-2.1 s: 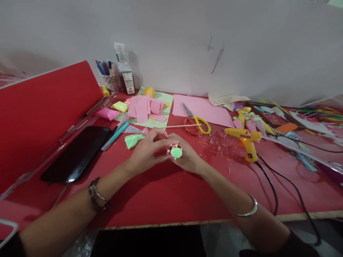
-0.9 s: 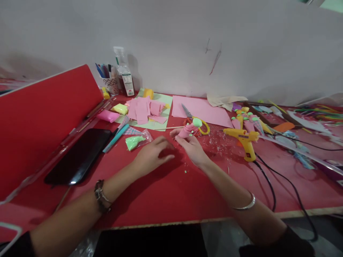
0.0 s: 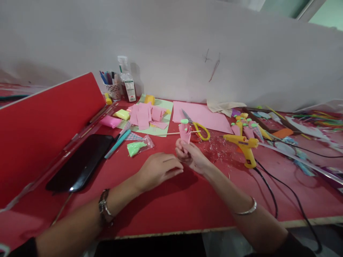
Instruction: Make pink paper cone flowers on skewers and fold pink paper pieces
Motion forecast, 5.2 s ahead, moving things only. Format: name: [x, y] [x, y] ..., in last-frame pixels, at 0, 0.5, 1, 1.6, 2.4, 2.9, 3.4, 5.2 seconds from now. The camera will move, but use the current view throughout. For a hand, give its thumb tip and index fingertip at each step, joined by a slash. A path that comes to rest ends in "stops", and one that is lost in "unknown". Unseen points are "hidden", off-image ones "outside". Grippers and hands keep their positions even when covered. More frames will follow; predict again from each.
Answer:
pink paper cone flower with green top: [185, 133] [175, 142] [172, 146] [173, 146] [174, 144] [169, 148] [168, 152] [251, 89]
left hand: [183, 170]/[181, 171] [168, 147]/[169, 146] [168, 146]/[168, 149] [167, 150]/[173, 147] [166, 152]/[177, 143] [172, 157]/[171, 141] [170, 155]/[175, 144] [173, 162]/[174, 161]
right hand: [179, 142]/[181, 150] [168, 152]/[170, 162] [164, 156]/[168, 168] [165, 155]/[168, 168] [166, 154]/[169, 168] [168, 151]/[165, 148] [163, 159]/[160, 153] [241, 111]/[241, 118]

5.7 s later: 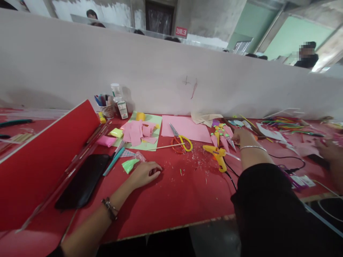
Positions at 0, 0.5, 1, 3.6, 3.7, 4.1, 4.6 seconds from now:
large pink paper sheet: [186, 128] [186, 128] [186, 128] hidden [184, 124] [185, 114] [187, 116]
right hand: [224, 132]/[224, 133] [227, 136]/[230, 135] [212, 123]/[214, 123] unknown

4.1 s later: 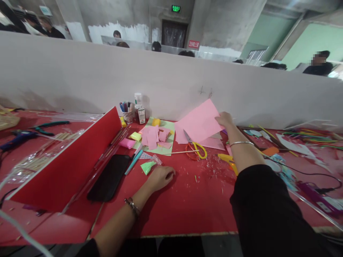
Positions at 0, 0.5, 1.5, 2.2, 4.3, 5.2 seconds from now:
large pink paper sheet: [199, 122] [201, 123] [201, 121] [224, 88] [179, 189] [174, 205]
scissors with yellow and red handles: [193, 146] [193, 146] [189, 147] [188, 147] [185, 148] [185, 148]
left hand: [171, 174]/[173, 178] [174, 174]/[176, 176] [191, 158]/[191, 159] [184, 160]/[184, 154] unknown
right hand: [215, 119]/[217, 119] [218, 121]/[218, 121] [220, 113]/[219, 113] [229, 93]/[239, 101] [217, 179]/[212, 179] [212, 190]/[208, 194]

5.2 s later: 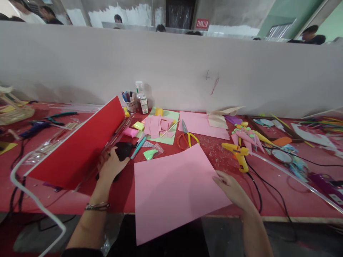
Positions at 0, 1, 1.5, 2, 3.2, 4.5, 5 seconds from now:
large pink paper sheet: [174, 190] [167, 190] [162, 187] [168, 192] [175, 186] [175, 185] [169, 197]
left hand: [127, 156]/[115, 148] [147, 183]/[146, 169] [150, 172]/[152, 173] [158, 171]/[151, 182] [166, 176]/[165, 185] [160, 173]/[150, 187] [168, 179]/[153, 192]
right hand: [212, 177]/[208, 181] [199, 186]/[192, 174] [161, 203]/[152, 190] [182, 172]/[184, 158] [187, 167]/[184, 166] [196, 168]/[199, 156] [190, 167]/[186, 170]

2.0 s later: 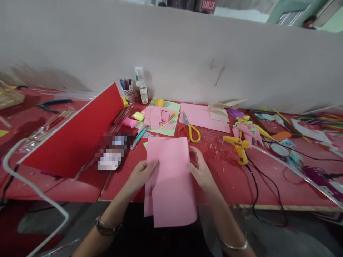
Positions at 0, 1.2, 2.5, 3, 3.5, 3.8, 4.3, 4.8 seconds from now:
large pink paper sheet: [170, 181] [177, 176] [178, 175] [173, 187] [175, 177] [176, 178] stops
left hand: [160, 161]/[153, 172] [168, 166]/[167, 175] [163, 164]/[153, 177] [171, 169]/[156, 182] [170, 157]/[165, 160] [168, 157]/[163, 162] [169, 163]/[168, 152] [167, 164]/[167, 154]
right hand: [184, 163]/[187, 149] [189, 158]/[186, 157] [199, 159]/[202, 148] [195, 158]/[190, 161] [198, 156]/[208, 169] [200, 155]/[210, 170] [205, 155]/[214, 169] [205, 156]/[214, 170]

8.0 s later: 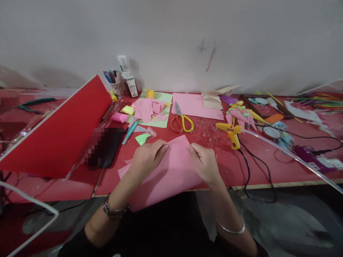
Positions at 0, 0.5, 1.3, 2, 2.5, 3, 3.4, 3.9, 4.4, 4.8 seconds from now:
large pink paper sheet: [166, 172] [170, 170] [168, 178] [172, 171] [173, 168] [173, 165] [174, 161] stops
left hand: [165, 146]/[163, 150] [161, 150]/[158, 156] [163, 152]/[158, 161] [161, 148]/[158, 152] [172, 166]/[174, 152] [177, 179]/[182, 167] [176, 175]/[179, 163] [141, 174]/[143, 157] [97, 157]/[93, 146] [99, 156]/[95, 147]
right hand: [188, 147]/[198, 159] [194, 145]/[202, 157] [169, 151]/[171, 155] [173, 144]/[175, 149] [173, 144]/[175, 147] [175, 143]/[175, 146] [177, 141]/[177, 143] stops

